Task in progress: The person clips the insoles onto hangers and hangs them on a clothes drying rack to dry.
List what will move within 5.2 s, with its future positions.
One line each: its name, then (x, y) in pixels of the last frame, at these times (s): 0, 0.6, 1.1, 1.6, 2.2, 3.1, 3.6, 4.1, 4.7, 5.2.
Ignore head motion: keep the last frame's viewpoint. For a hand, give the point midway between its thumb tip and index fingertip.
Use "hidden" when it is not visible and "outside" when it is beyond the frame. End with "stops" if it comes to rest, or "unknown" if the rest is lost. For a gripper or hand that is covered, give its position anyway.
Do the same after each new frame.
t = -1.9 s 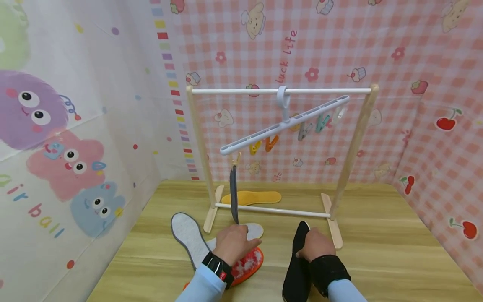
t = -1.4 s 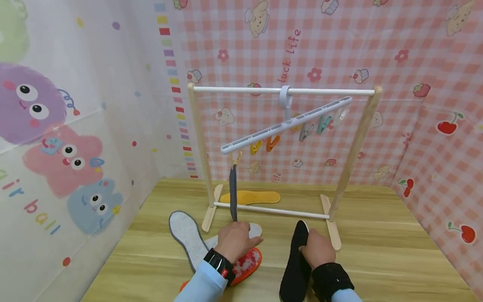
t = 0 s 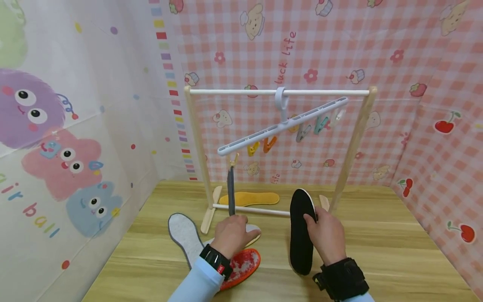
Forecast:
black insole: (301, 232) (299, 231) (296, 233) (295, 235) (291, 232) (288, 228) (288, 228) (288, 226) stops
left hand: (252, 228) (255, 213) (258, 204) (260, 192) (257, 176) (254, 159) (252, 151) (252, 148) (257, 146) (256, 143)
right hand: (304, 214) (302, 214) (299, 216) (297, 217) (293, 215) (291, 212) (291, 213) (291, 210) stops

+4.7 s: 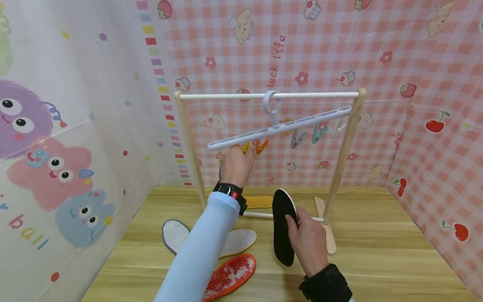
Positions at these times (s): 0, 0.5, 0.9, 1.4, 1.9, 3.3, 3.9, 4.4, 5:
black insole: (283, 227) (285, 228) (284, 228) (283, 228) (280, 226) (267, 211) (264, 207) (262, 202) (262, 195)
right hand: (286, 212) (287, 213) (286, 212) (284, 213) (281, 209) (268, 196) (265, 191) (263, 186) (263, 185)

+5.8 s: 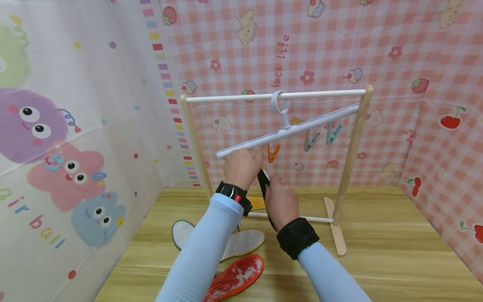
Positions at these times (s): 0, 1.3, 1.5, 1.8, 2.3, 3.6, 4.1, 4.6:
black insole: (264, 191) (263, 196) (252, 187) stops
left hand: (255, 158) (257, 160) (257, 160) (257, 161) (257, 170) (242, 206) (230, 215) (228, 211)
right hand: (266, 183) (265, 186) (267, 187) (269, 188) (273, 193) (281, 216) (283, 226) (280, 233)

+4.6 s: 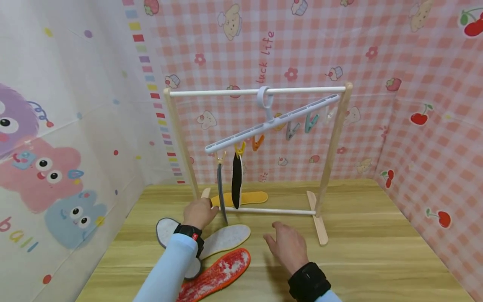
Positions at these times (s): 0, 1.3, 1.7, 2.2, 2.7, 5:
left hand: (214, 207) (220, 199) (223, 198) (222, 200) (220, 197) (218, 191)
right hand: (266, 227) (266, 234) (268, 235) (271, 236) stops

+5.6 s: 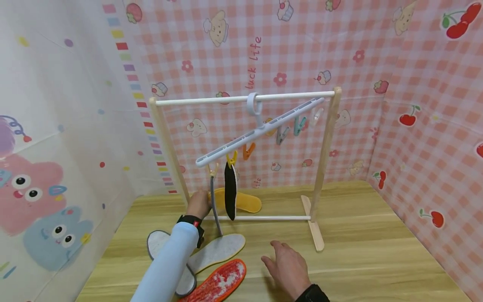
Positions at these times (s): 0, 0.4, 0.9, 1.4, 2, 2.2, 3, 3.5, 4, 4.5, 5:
yellow insole: (239, 200) (237, 199) (221, 194) (216, 193) (198, 194) (192, 196) (184, 212) (189, 220) (200, 225) (209, 225) (219, 223)
left hand: (209, 199) (209, 196) (206, 192) (202, 184) (190, 179) (185, 180) (179, 188) (185, 195) (197, 197) (206, 197) (216, 197)
right hand: (264, 247) (265, 246) (266, 246) (265, 246) (265, 245) (264, 245) (265, 242) (266, 237) (266, 226) (266, 213) (264, 201)

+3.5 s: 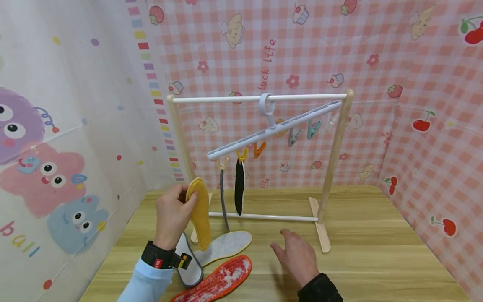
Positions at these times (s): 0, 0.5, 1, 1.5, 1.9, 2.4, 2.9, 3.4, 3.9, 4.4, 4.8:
yellow insole: (200, 213) (210, 218) (219, 219) (228, 218) (235, 219) (242, 218) (248, 218) (250, 217) (251, 216) stops
left hand: (197, 189) (208, 192) (217, 193) (226, 193) (234, 192) (242, 192) (247, 191) (250, 190) (252, 188) (253, 184) (253, 182)
right hand: (273, 235) (273, 224) (274, 212) (273, 200) (271, 189) (270, 177) (264, 164) (260, 155) (256, 152) (255, 149) (253, 149)

